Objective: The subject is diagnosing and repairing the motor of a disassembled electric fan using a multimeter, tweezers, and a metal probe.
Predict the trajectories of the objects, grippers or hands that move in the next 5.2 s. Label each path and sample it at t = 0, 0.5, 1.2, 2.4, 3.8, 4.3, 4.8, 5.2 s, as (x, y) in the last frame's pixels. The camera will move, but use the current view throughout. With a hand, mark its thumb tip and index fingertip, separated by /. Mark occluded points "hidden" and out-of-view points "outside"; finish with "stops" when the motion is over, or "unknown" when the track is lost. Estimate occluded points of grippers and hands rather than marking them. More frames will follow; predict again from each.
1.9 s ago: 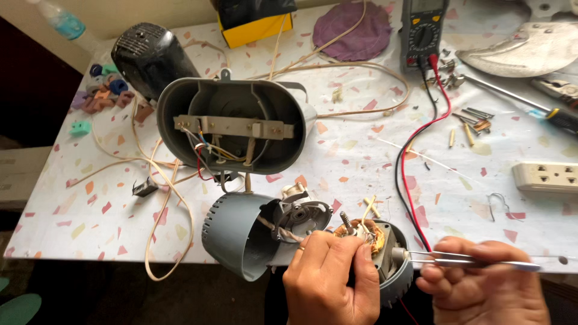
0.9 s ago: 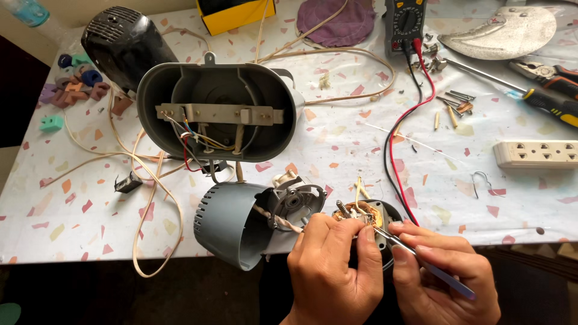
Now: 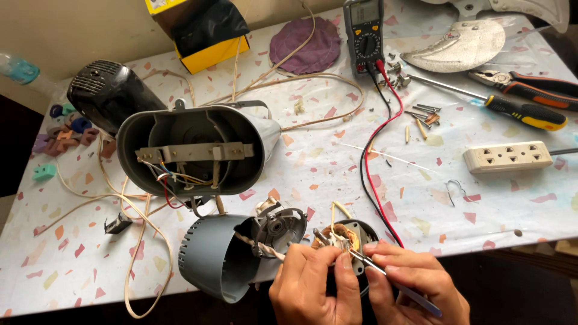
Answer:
metal tweezers: (396, 283) (399, 278) (398, 276) (401, 270) (400, 292) (402, 285) (403, 278) (410, 276)
fan motor with copper windings in gray housing: (346, 250) (347, 246) (353, 242) (355, 241) (339, 258) (338, 257) (341, 254) (341, 253)
left hand: (345, 254)/(345, 250) (350, 256)/(349, 254) (350, 250)/(347, 248) (347, 249)/(343, 247) (339, 270)/(341, 265) (343, 267)/(343, 262) (346, 263)/(347, 258) (348, 262)/(346, 257)
right hand: (374, 275)/(390, 275) (377, 272)/(394, 265) (373, 266)/(388, 264) (373, 259)/(389, 262) (440, 303)/(432, 291) unknown

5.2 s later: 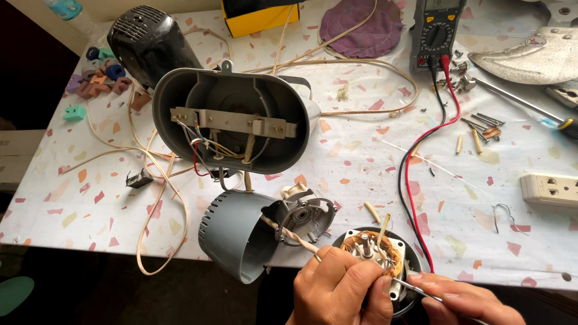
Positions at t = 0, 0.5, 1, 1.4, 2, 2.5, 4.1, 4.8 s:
metal tweezers: (440, 300) (450, 296) (439, 249) (433, 244) (432, 241) (432, 242) hidden (432, 223)
fan motor with copper windings in gray housing: (377, 264) (380, 258) (367, 236) (373, 243) (376, 240) (378, 241) (374, 226) (375, 220)
left hand: (386, 277)/(380, 268) (384, 262)/(379, 257) (356, 210)/(356, 216) (367, 223)/(364, 222) (369, 220)/(367, 221) (371, 222)/(369, 221) (380, 225)/(370, 227) (387, 245)/(372, 218)
right hand: (426, 306)/(442, 296) (420, 285)/(434, 281) (410, 245)/(423, 235) (415, 249)/(426, 239) stops

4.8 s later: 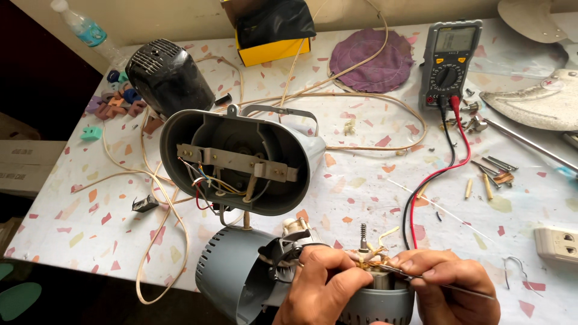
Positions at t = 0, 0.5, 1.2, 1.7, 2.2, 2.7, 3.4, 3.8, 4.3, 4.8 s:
metal tweezers: (435, 283) (426, 309) (401, 300) (416, 305) (452, 300) (455, 306) (444, 311) (453, 314) (435, 313) (436, 317)
fan motor with copper windings in gray housing: (374, 282) (368, 290) (382, 285) (392, 283) (393, 288) (393, 290) (390, 287) (389, 288) (384, 290) (384, 291)
left hand: (385, 314)/(371, 278) (369, 302)/(359, 283) (363, 303)/(389, 285) (375, 301)/(400, 280) (378, 299)/(405, 296) (377, 294)/(406, 301) (378, 293)/(406, 290) (377, 293)/(405, 293) (375, 306)/(380, 294) (377, 299)/(370, 282)
right hand: (420, 282)/(430, 280) (416, 322)/(425, 313) outside (427, 323)/(444, 318) (435, 295)/(458, 292) (432, 300)/(457, 297) (429, 320)/(460, 313) (434, 316)/(461, 310) (429, 321)/(459, 316) outside/(457, 323)

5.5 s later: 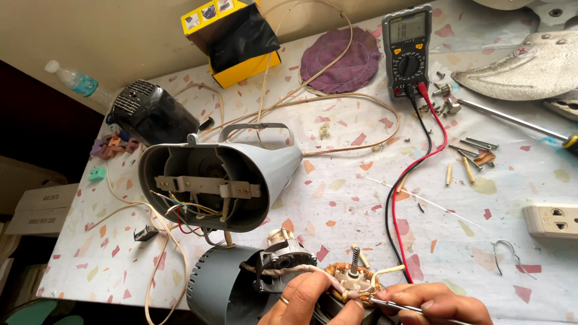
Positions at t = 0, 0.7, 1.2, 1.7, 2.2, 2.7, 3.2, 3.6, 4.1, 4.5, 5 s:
metal tweezers: (417, 311) (403, 317) hidden hidden hidden hidden (387, 324) (392, 324) (400, 324) (405, 323) (410, 321)
left hand: (349, 302)/(334, 286) (356, 308)/(338, 285) (354, 306)/(332, 292) (350, 305)/(332, 294) (349, 311)/(341, 303) (346, 311)/(345, 308) (347, 307)/(335, 297) (350, 312)/(333, 294) (349, 315)/(330, 290) (350, 311)/(328, 288) (353, 313)/(331, 292)
right hand: (409, 324)/(430, 311) outside/(433, 319) unknown

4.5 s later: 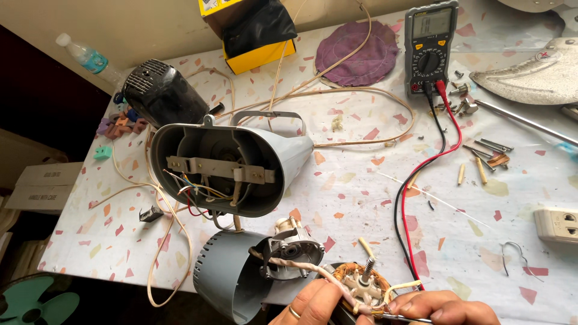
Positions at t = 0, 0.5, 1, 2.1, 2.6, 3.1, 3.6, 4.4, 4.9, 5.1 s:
metal tweezers: (415, 319) (422, 317) (432, 319) outside (516, 273) (512, 280) (509, 282) (523, 293) stops
fan motor with copper windings in gray housing: (360, 292) (361, 293) (361, 294) (367, 301) (368, 306) (363, 304) (360, 307) (368, 311) (365, 311) (363, 309)
left hand: (362, 304)/(341, 279) (364, 306)/(344, 284) (364, 311)/(344, 287) (339, 324)/(368, 312) outside/(358, 291) outside/(352, 286) outside/(345, 284) outside/(340, 291) outside/(339, 291) outside/(340, 288)
right hand: outside/(442, 321) outside/(443, 320) outside/(441, 321) outside/(505, 310) (505, 265)/(499, 259) (501, 273)/(491, 268) (498, 275)/(491, 270) (506, 289)/(496, 284) stops

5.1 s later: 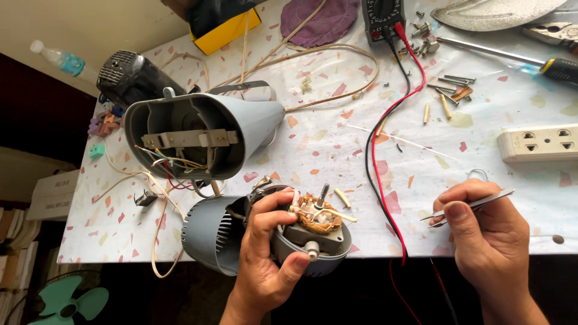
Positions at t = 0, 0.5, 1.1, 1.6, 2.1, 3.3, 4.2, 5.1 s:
metal tweezers: (468, 205) (464, 204) (463, 202) (457, 207) (373, 181) (370, 192) (381, 243) (426, 260)
fan motor with copper windings in gray housing: (313, 233) (309, 229) (298, 232) (292, 234) (292, 237) (290, 237) (305, 234) (302, 235)
left hand: (303, 256)/(294, 219) (308, 246)/(299, 207) (304, 244)/(293, 206) (302, 243)/(291, 207) (301, 243)/(289, 209) (300, 244)/(286, 210) (302, 242)/(315, 213) (301, 245)/(295, 216)
right hand: (453, 203)/(448, 200) (449, 200)/(445, 199) (451, 195)/(446, 196) (444, 208)/(452, 192) (349, 186)/(370, 171) (350, 193)/(367, 186) (362, 237)/(380, 239) (419, 255)/(430, 249)

